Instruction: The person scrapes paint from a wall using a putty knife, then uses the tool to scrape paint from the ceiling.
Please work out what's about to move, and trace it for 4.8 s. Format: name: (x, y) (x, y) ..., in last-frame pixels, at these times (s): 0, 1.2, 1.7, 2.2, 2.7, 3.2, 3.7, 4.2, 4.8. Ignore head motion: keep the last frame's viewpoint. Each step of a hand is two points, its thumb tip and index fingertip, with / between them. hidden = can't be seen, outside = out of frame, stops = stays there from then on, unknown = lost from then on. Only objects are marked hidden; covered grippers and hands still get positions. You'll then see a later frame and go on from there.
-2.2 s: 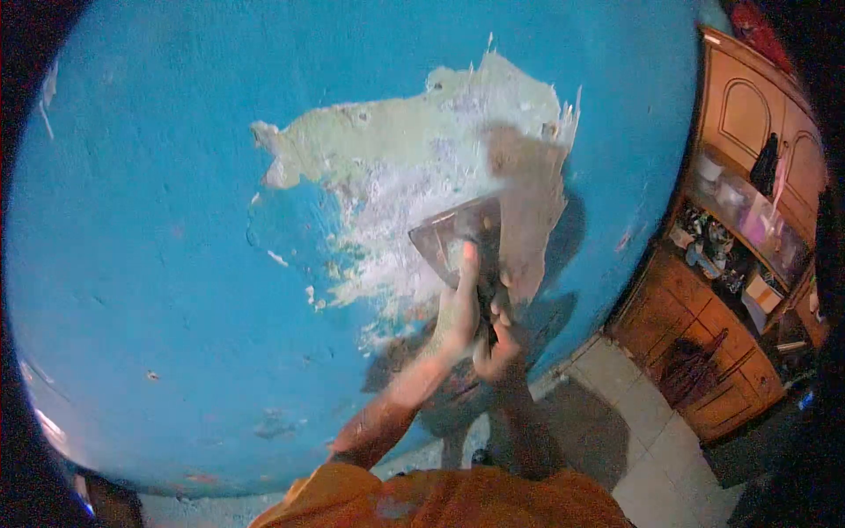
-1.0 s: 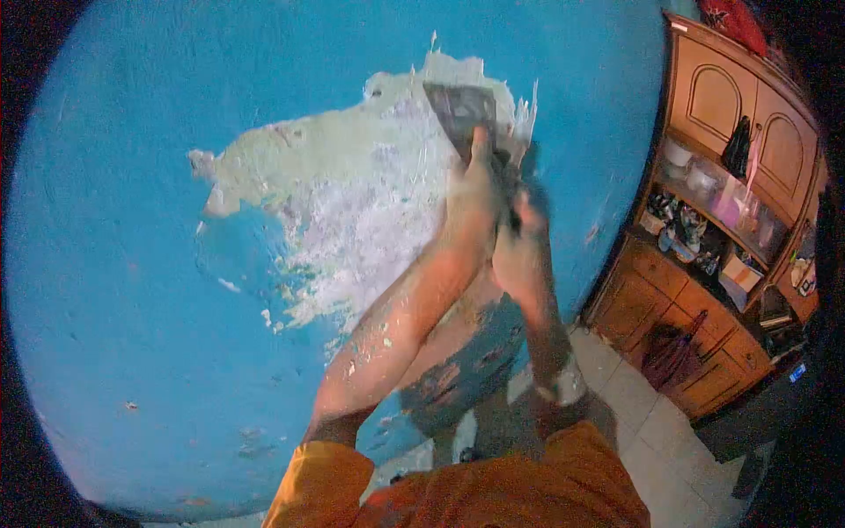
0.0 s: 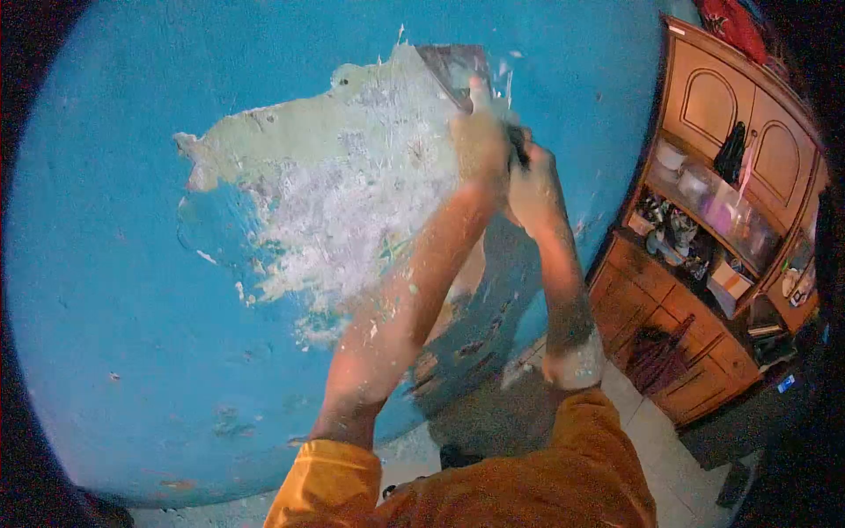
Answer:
metal putty knife with dark handle: (470, 90) (467, 104) (470, 104) (469, 121) (455, 101) (461, 127) (441, 119) (288, 194) (249, 228)
left hand: (476, 88)/(501, 121) (473, 92)/(498, 106) (475, 88)/(495, 113) (478, 110)/(485, 122) (464, 90)/(485, 105) (458, 101)/(476, 120) (450, 118)/(466, 128) (284, 174)/(329, 194) (242, 194)/(287, 217)
right hand: (504, 162)/(510, 153) (507, 166)/(506, 155) (508, 157)/(500, 134) (507, 166)/(508, 135) (499, 155)/(492, 125) (497, 167)/(497, 145) (475, 191)/(475, 164) (325, 247)/(325, 213) (293, 283)/(292, 252)

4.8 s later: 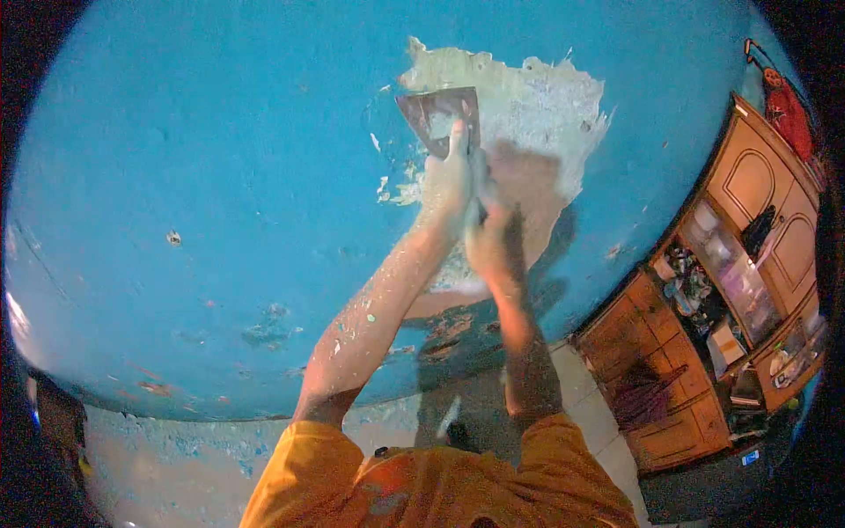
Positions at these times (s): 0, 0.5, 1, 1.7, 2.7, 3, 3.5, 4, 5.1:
metal putty knife with dark handle: (449, 131) (456, 93) (463, 134) (481, 32) outside outside (323, 229) (392, 302) (542, 238)
left hand: (463, 104)/(479, 136) (465, 83)/(483, 122) (483, 103)/(480, 102) (494, 59)/(497, 80) outside outside (315, 236)/(324, 251) (369, 327)/(366, 325) (531, 258)/(523, 268)
right hand: (471, 183)/(473, 162) (472, 166)/(475, 152) (483, 174)/(491, 153) (490, 130)/(514, 94) outside outside (308, 300)/(349, 281) (383, 321)/(399, 308) (536, 243)/(536, 239)

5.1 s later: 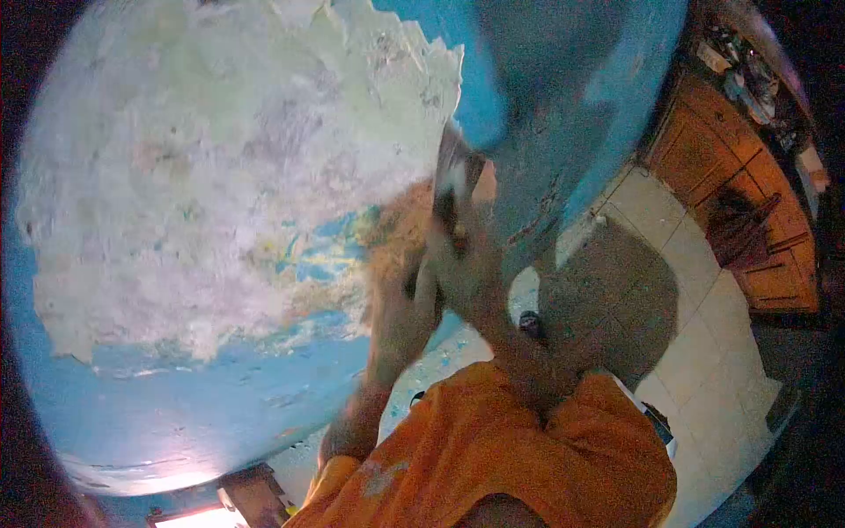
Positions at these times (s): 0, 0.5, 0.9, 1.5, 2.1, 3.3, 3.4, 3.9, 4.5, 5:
metal putty knife with dark handle: (449, 191) (456, 198) (487, 149) (457, 186) (414, 218) (419, 124) (412, 162) (426, 87) (389, 64) (415, 150)
left hand: (433, 263)/(439, 269) (450, 269)/(452, 272) (476, 234)/(472, 227) (456, 255)/(463, 270) (447, 282)/(453, 284) (432, 129)/(467, 155) (433, 135)/(466, 153) (443, 91)/(475, 108) (415, 67)/(466, 86) (417, 118)/(465, 150)
right hand: (429, 227)/(437, 202) (438, 238)/(448, 199) (439, 233)/(459, 187) (439, 217)/(448, 166) (489, 265)/(495, 209) (459, 249)/(461, 212) (461, 239)/(461, 196) (479, 225)/(494, 174) (485, 205)/(472, 136) (485, 245)/(485, 196)

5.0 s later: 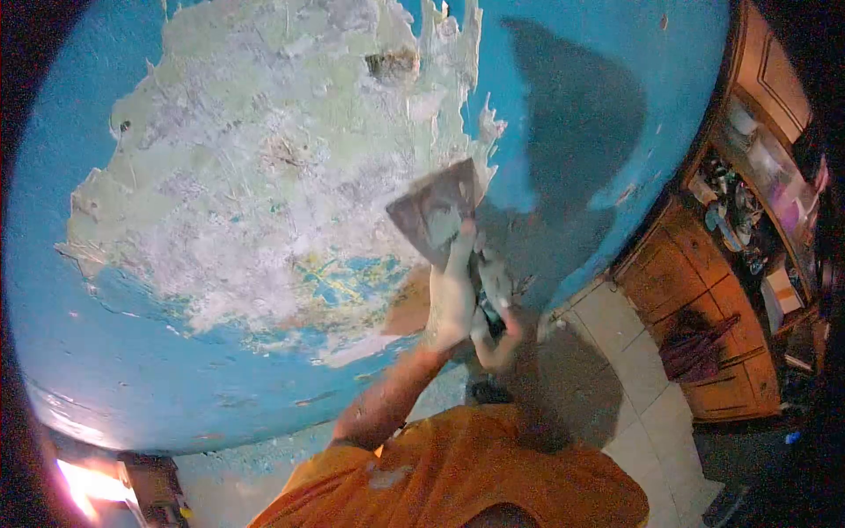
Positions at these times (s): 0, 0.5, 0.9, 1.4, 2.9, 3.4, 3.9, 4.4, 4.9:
metal putty knife with dark handle: (448, 231) (453, 204) (449, 241) (455, 167) (466, 144) (494, 152) (464, 145) (432, 186) (451, 113)
left hand: (465, 215)/(483, 243) (459, 198)/(485, 224) (452, 222)/(483, 242) (461, 169)/(497, 200) (474, 131)/(509, 139) (510, 131)/(532, 141) (459, 134)/(515, 155) (428, 154)/(490, 180) (475, 107)/(503, 129)
right hand: (470, 312)/(481, 277) (476, 303)/(490, 264) (483, 328)/(494, 287) (482, 278)/(491, 243) (510, 244)/(517, 216) (546, 249)/(549, 208) (510, 255)/(520, 206) (478, 282)/(488, 220) (479, 249)/(509, 179)

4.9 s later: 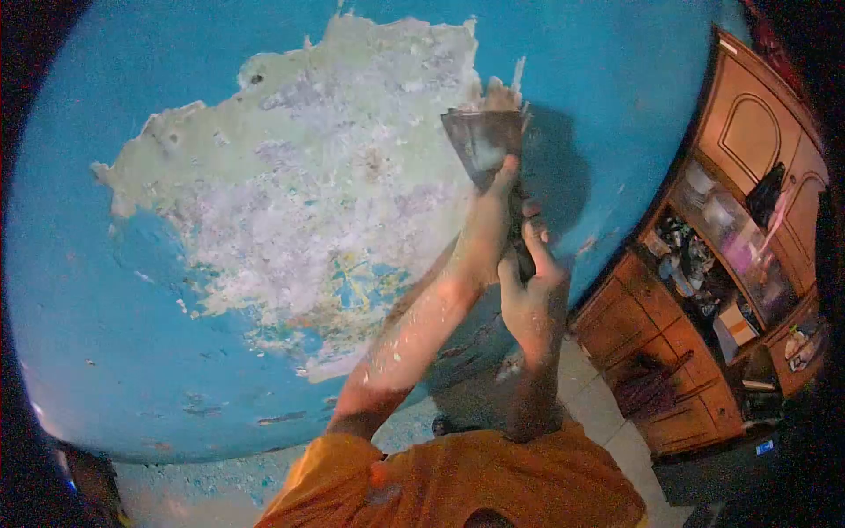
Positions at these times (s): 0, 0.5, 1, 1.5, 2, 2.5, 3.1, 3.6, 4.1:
metal putty knife with dark handle: (490, 160) (491, 161) (488, 124) (493, 147) (495, 158) (497, 108) (413, 245) (421, 346) (427, 319)
left hand: (507, 158)/(519, 176) (503, 138)/(527, 165) (493, 118)/(523, 157) (498, 106)/(533, 152) (500, 146)/(531, 182) (505, 106)/(528, 134) (418, 272)/(424, 288) (420, 395)/(420, 396) (418, 348)/(407, 363)
right hand: (498, 255)/(522, 209) (503, 245)/(523, 206) (498, 229)/(515, 195) (514, 225)/(533, 185) (514, 259)/(528, 221) (513, 215)/(533, 176) (459, 367)/(454, 351) (425, 353)/(416, 349) (424, 316)/(422, 308)

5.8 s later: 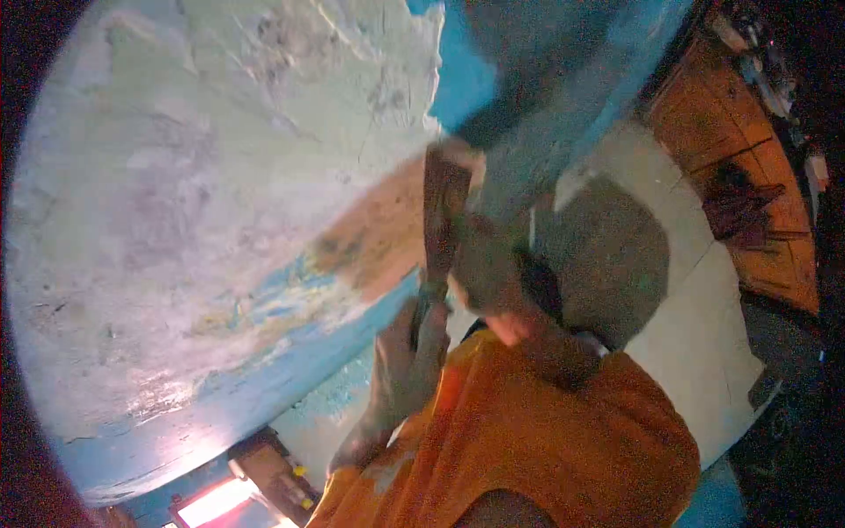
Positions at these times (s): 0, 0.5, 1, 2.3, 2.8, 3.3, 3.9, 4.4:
metal putty knife with dark handle: (441, 224) (454, 213) (436, 244) (519, 218) (454, 247) (451, 233) (437, 252) (437, 242)
left hand: (437, 302)/(441, 307) (450, 295)/(455, 294) (443, 315)/(442, 307) (445, 292)/(439, 272) (477, 248)/(482, 248) (460, 223)/(470, 232) (439, 252)/(447, 250) (465, 241)/(464, 244)
right hand: (445, 215)/(431, 223) (450, 218)/(436, 224) (451, 228)/(435, 243) (503, 252)/(484, 262) (474, 292)/(481, 275) (459, 272)/(461, 260) (448, 281)/(453, 263) (451, 282)/(457, 271)

